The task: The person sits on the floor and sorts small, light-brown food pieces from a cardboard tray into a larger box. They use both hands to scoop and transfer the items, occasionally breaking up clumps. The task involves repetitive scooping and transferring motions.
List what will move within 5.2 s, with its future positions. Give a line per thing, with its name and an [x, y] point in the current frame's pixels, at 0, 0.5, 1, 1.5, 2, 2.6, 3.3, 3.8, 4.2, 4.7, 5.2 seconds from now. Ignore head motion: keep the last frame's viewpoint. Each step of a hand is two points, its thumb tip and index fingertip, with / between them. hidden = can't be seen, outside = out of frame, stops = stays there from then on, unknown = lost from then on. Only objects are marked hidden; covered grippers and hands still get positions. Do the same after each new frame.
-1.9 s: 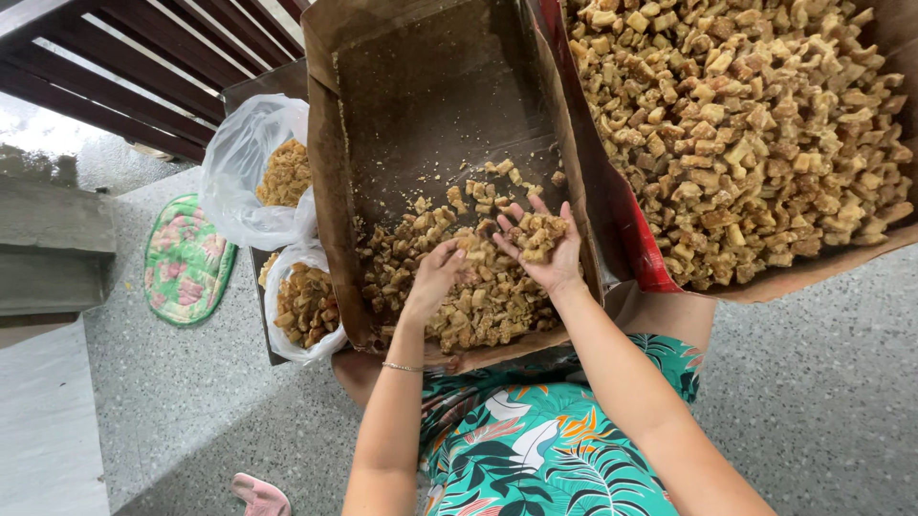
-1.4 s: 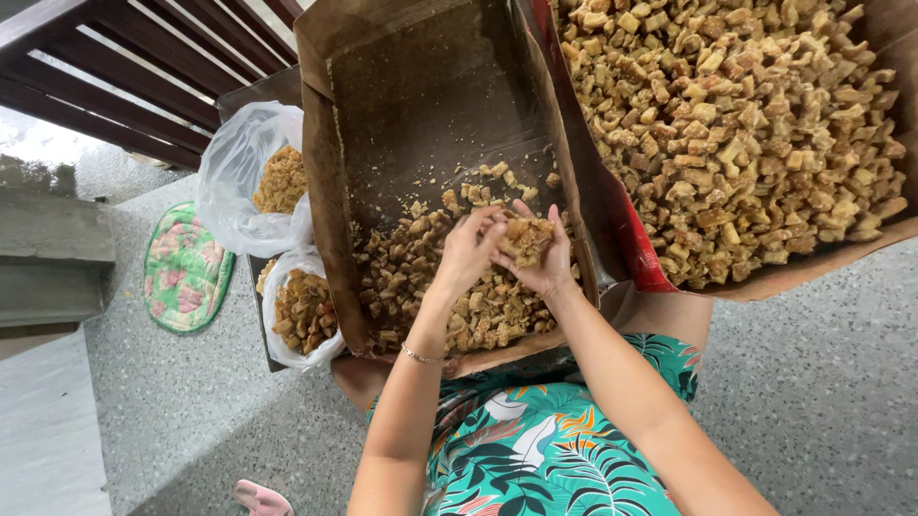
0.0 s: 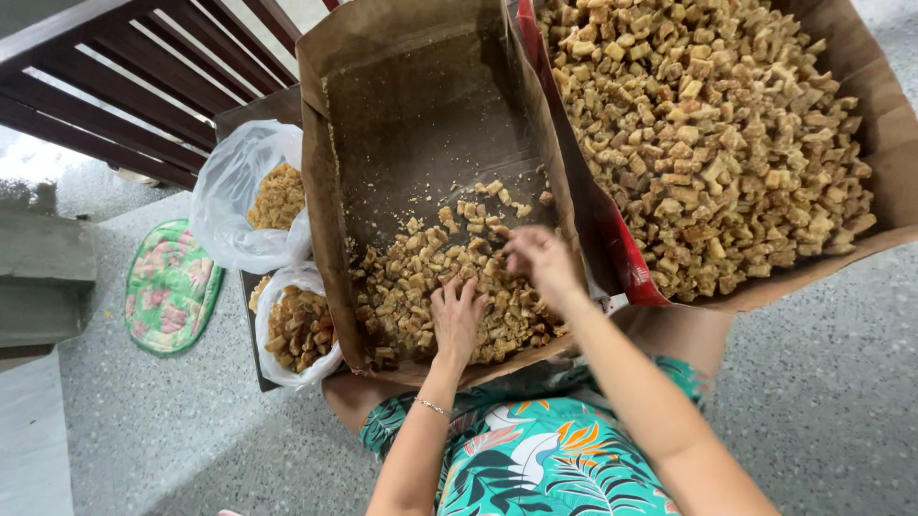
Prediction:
left hand: [484, 299]/[474, 280] [461, 236]/[456, 204] [461, 230]/[470, 211] [484, 234]/[492, 202] [485, 221]/[486, 219] [497, 245]/[493, 243] [521, 212]/[529, 202] [513, 229]/[513, 225] [492, 219]/[500, 216] [485, 190]/[488, 168] [491, 195]/[486, 185]
right hand: [518, 238]/[513, 235] [529, 261]/[528, 247] [527, 261]/[526, 250] [532, 242]/[520, 252] [551, 241]/[532, 242] [551, 239]/[536, 242] [533, 238]/[523, 246] [543, 237]/[537, 230] [542, 237]/[531, 232] [529, 245]/[527, 230] [526, 240]/[524, 238]

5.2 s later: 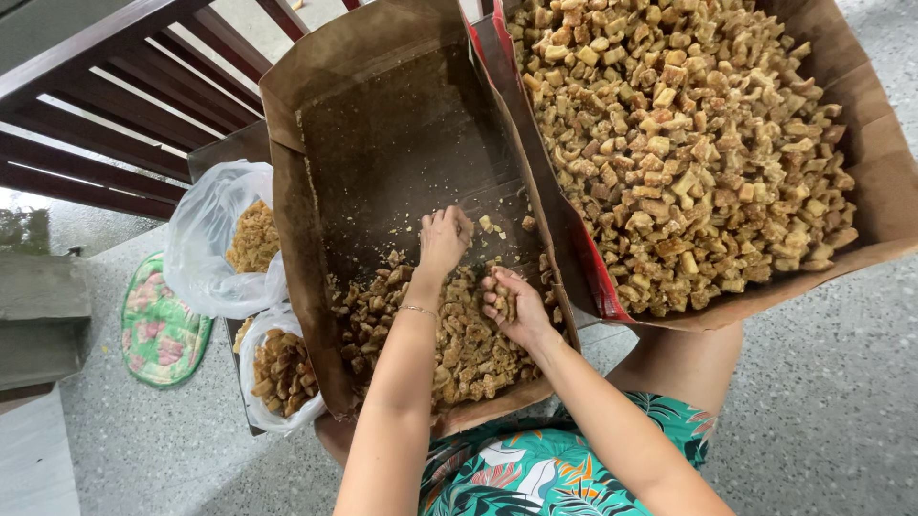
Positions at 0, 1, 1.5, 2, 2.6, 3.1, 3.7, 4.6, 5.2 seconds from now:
left hand: [464, 227]/[459, 217] [520, 236]/[526, 213] [495, 277]/[496, 250] [552, 334]/[535, 260] [539, 295]/[543, 260] [469, 304]/[489, 291] [549, 344]/[547, 338] [510, 352]/[508, 354] [428, 316]/[435, 309]
right hand: [499, 274]/[497, 271] [509, 280]/[497, 277] [514, 253]/[498, 260] [654, 118]/[705, 78] [583, 228]/[587, 202] [522, 254]/[515, 245] [532, 265]/[526, 260] [549, 250]/[539, 240] [534, 287]/[539, 275]

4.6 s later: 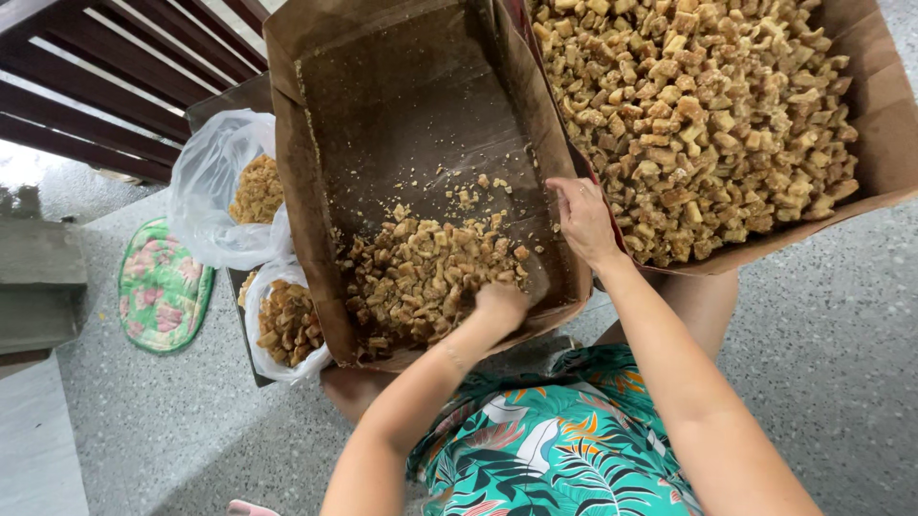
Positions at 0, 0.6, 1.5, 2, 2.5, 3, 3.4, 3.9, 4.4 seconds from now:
handful of light-brown food pieces: hidden hidden hidden hidden [532, 254] [527, 251] [528, 249] [525, 246] [512, 248]
left hand: [515, 304]/[513, 307] [437, 261]/[444, 256] [399, 259]/[422, 245] [415, 248]/[452, 234] [486, 223]/[487, 212] [455, 196]/[456, 185] [479, 189]/[481, 171] [463, 197]/[467, 188] [482, 222]/[488, 212]
right hand: [559, 194]/[549, 185] [541, 238]/[546, 227] [515, 209]/[513, 200] [489, 228]/[449, 237] [541, 223]/[530, 228] [542, 221]/[527, 223] [543, 220]/[527, 223] [548, 214]/[525, 215] [536, 216]/[509, 221]

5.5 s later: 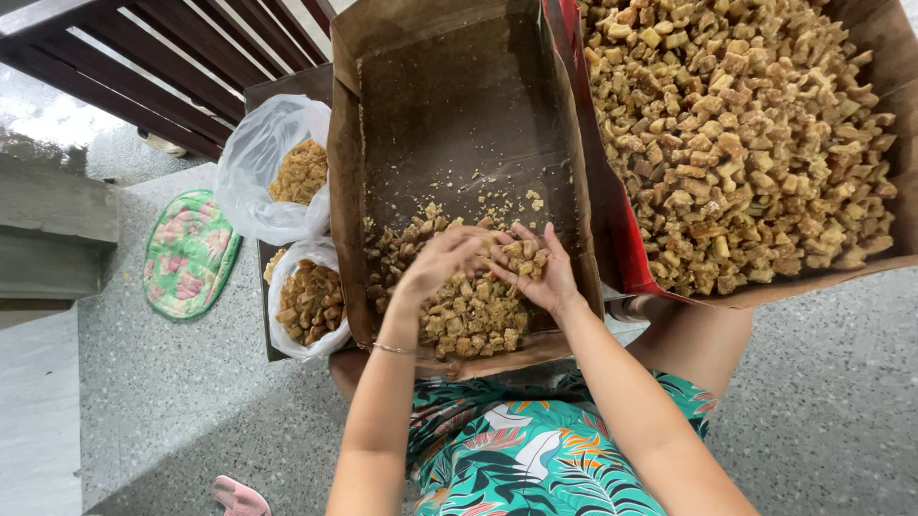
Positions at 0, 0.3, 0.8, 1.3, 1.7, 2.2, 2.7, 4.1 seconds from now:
handful of light-brown food pieces: [522, 257] [527, 258] [541, 249] [536, 255] [546, 250] [550, 254] [541, 251] [538, 247]
left hand: [478, 239]/[491, 237] [478, 216]/[481, 206] [471, 222]/[474, 226] [478, 227]/[485, 212] [485, 234]/[493, 225] [469, 197]/[468, 197] [480, 207]/[480, 198] [279, 285]/[267, 272]
right hand: [552, 224]/[512, 224] [545, 226]/[521, 233] [561, 222]/[536, 213] [555, 223]/[530, 223] [571, 223]/[549, 214] [573, 227]/[552, 218] [565, 222]/[539, 211] [555, 218]/[538, 220]

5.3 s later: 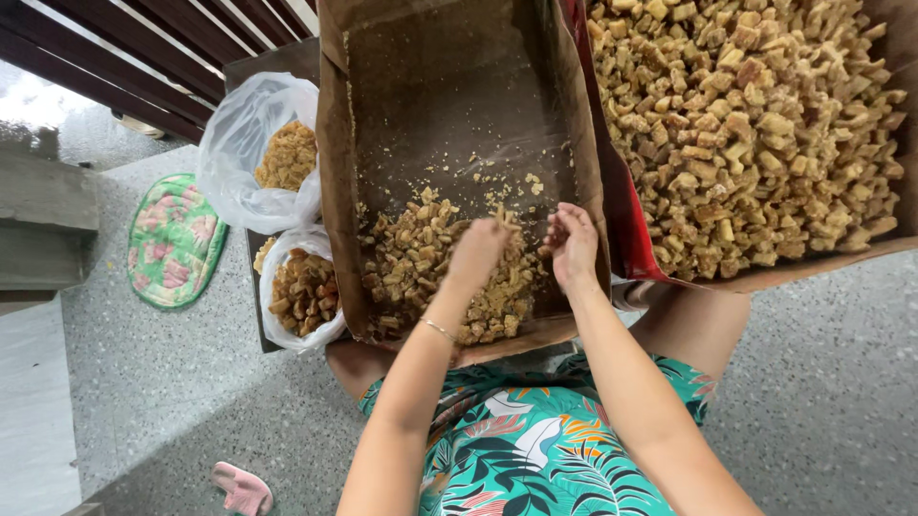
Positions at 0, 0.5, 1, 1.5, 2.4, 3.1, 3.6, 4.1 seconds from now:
handful of light-brown food pieces: hidden [530, 226] [561, 214] [571, 213] [567, 232] [561, 230] [553, 229] [539, 240]
left hand: [499, 243]/[507, 239] [496, 224]/[516, 193] [519, 244]/[522, 234] [541, 249]/[543, 245] [506, 231]/[499, 209] [484, 228]/[485, 226] [487, 211]/[492, 199] [535, 224]/[552, 211]
right hand: [562, 211]/[561, 204] [549, 204]/[524, 206] [572, 205]/[571, 192] [599, 195]/[579, 187] [582, 204]/[566, 207] [571, 207]/[559, 199] [574, 200]/[550, 196] [562, 200]/[525, 208]

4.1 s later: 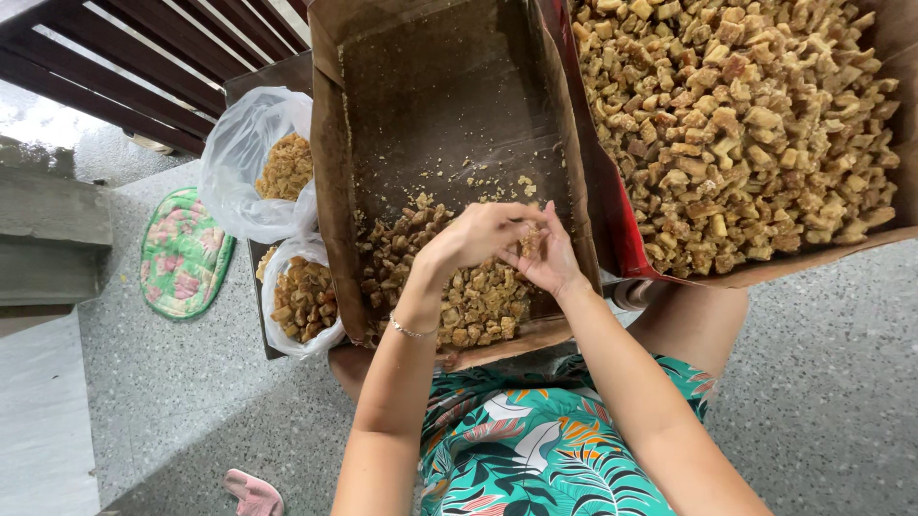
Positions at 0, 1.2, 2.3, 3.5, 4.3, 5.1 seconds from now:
left hand: [524, 227]/[541, 213] [474, 231]/[483, 219] [459, 257]/[463, 241] [506, 237]/[524, 214] [475, 280]/[443, 240] [482, 252]/[448, 222]
right hand: [552, 201]/[516, 211] [551, 207]/[520, 202] [551, 203]/[534, 197] [548, 211]/[512, 216] [555, 206]/[539, 208] [751, 27]/[709, 41]

